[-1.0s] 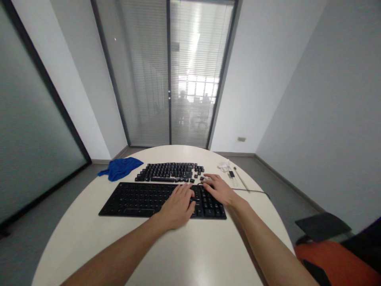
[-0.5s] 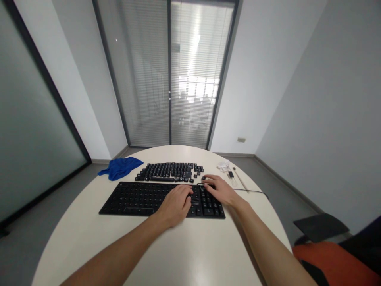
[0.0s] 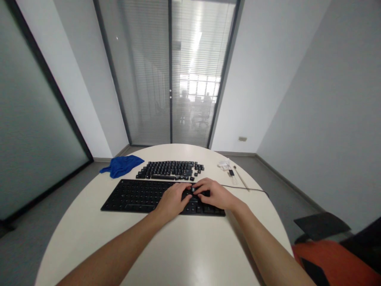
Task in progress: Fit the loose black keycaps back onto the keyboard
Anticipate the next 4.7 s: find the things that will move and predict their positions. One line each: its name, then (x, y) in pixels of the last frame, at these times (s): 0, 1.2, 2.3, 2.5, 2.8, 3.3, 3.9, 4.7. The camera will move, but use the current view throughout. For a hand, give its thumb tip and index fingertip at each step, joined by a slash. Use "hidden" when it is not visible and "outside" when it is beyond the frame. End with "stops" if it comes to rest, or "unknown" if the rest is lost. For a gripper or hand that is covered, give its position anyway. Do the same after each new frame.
black keycap: (193, 190) (195, 206) (194, 207) (195, 208) (195, 206) hidden hidden hidden
left hand: (189, 195)/(192, 187) (194, 210)/(196, 207) (193, 210)/(195, 211) (193, 211)/(194, 211) (194, 208)/(194, 208) (194, 211)/(194, 198) (193, 212)/(195, 192) (194, 210)/(195, 191)
right hand: (200, 196)/(192, 195) (202, 197)/(197, 192) (201, 198)/(197, 193) (201, 198)/(197, 193) (197, 206)/(192, 187) stops

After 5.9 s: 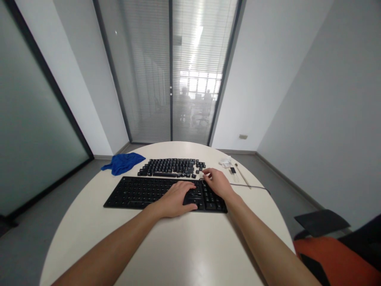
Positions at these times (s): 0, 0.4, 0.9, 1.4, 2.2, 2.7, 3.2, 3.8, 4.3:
black keycap: (197, 172) (198, 171) (194, 175) (193, 192) (192, 200) (193, 202) (193, 203) hidden hidden
left hand: (195, 207)/(197, 189) (196, 212)/(199, 189) (188, 203)/(195, 187) (190, 195)/(193, 191) (192, 205)/(191, 202) (193, 208)/(191, 204) (194, 205)/(190, 205) (193, 204)/(194, 196) (192, 205)/(187, 183)
right hand: (205, 175)/(202, 173) (200, 174)/(197, 170) (195, 178)/(193, 175) (193, 195)/(194, 191) (199, 192)/(196, 191) (200, 192)/(197, 192) (199, 192)/(197, 192) (199, 192)/(196, 192) (198, 197)/(195, 194)

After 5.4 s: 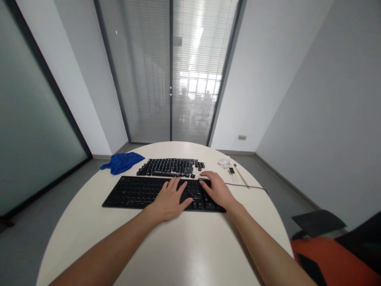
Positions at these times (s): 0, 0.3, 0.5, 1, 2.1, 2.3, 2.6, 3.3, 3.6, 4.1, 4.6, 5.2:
black keycap: (199, 169) (199, 169) (199, 169) (201, 169) (194, 195) (193, 195) (193, 196) (194, 198) hidden hidden hidden hidden
right hand: (202, 181)/(200, 175) (208, 175)/(207, 171) (206, 172)/(205, 168) (203, 172)/(202, 171) (196, 197)/(194, 196) (195, 199)/(193, 196) (194, 200)/(193, 198) (198, 192)/(196, 189) (199, 197)/(197, 181) (197, 208)/(196, 182) stops

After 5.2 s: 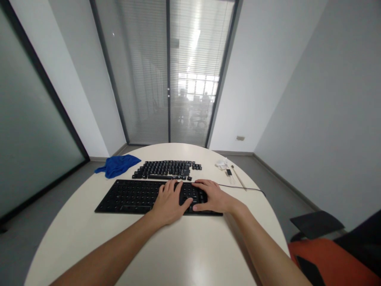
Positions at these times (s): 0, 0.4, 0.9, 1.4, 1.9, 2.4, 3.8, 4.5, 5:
black keycap: (200, 168) (200, 168) (200, 168) (200, 168) (200, 168) (200, 168) (197, 176) (194, 189) (194, 189)
left hand: (190, 198)/(183, 183) (190, 199)/(183, 183) (185, 198)/(183, 182) (186, 199)/(184, 182) (186, 199)/(184, 182) (187, 199)/(184, 182) (186, 198)/(184, 183) (186, 198)/(187, 185) (186, 198)/(190, 187)
right hand: (194, 211)/(192, 185) (194, 206)/(191, 185) (194, 202)/(192, 185) (195, 197)/(192, 185) (197, 184)/(194, 186) (203, 171)/(202, 165) (198, 178)/(196, 176) (197, 192)/(193, 192) (197, 192)/(193, 191)

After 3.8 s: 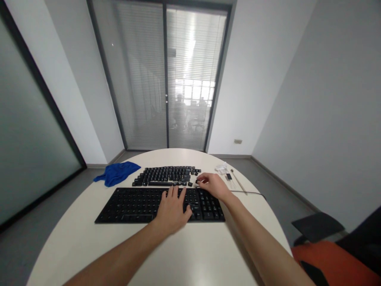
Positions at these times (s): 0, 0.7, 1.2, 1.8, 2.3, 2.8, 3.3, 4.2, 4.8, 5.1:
black keycap: (198, 182) (195, 196) (196, 195) (196, 197) (197, 197) (197, 198) hidden hidden hidden hidden
black keycap: (196, 173) (196, 173) (196, 173) (196, 173) (196, 173) (196, 173) (196, 173) (196, 174) (192, 185) (192, 191)
left hand: (188, 205)/(185, 189) (188, 205)/(188, 191) (188, 205)/(191, 193) (195, 217)/(196, 197) (195, 222)/(197, 196) (198, 226)/(197, 198) (198, 220)/(193, 195) unknown
right hand: (199, 183)/(197, 182) (199, 199)/(195, 198) (199, 198)/(195, 198) (199, 199)/(195, 190) (199, 202)/(195, 194) (199, 203)/(194, 194) (200, 189)/(197, 187) (198, 178)/(196, 172) (195, 188)/(193, 185) (193, 193)/(191, 192)

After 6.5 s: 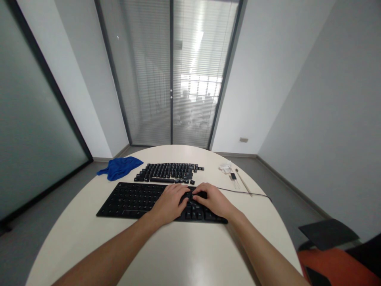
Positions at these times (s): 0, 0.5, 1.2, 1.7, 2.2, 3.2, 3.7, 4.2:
left hand: (186, 199)/(191, 192) (186, 198)/(191, 192) (187, 200)/(194, 197) (185, 200)/(194, 199) (184, 200)/(194, 200) (186, 201)/(192, 198) (185, 199)/(190, 195) (186, 199)/(190, 195)
right hand: (194, 197)/(192, 195) (195, 197)/(192, 195) (198, 195)/(197, 189) (194, 198)/(195, 188) (194, 199)/(195, 186) (197, 188)/(197, 191) (198, 188)/(197, 188) (201, 180)/(200, 180)

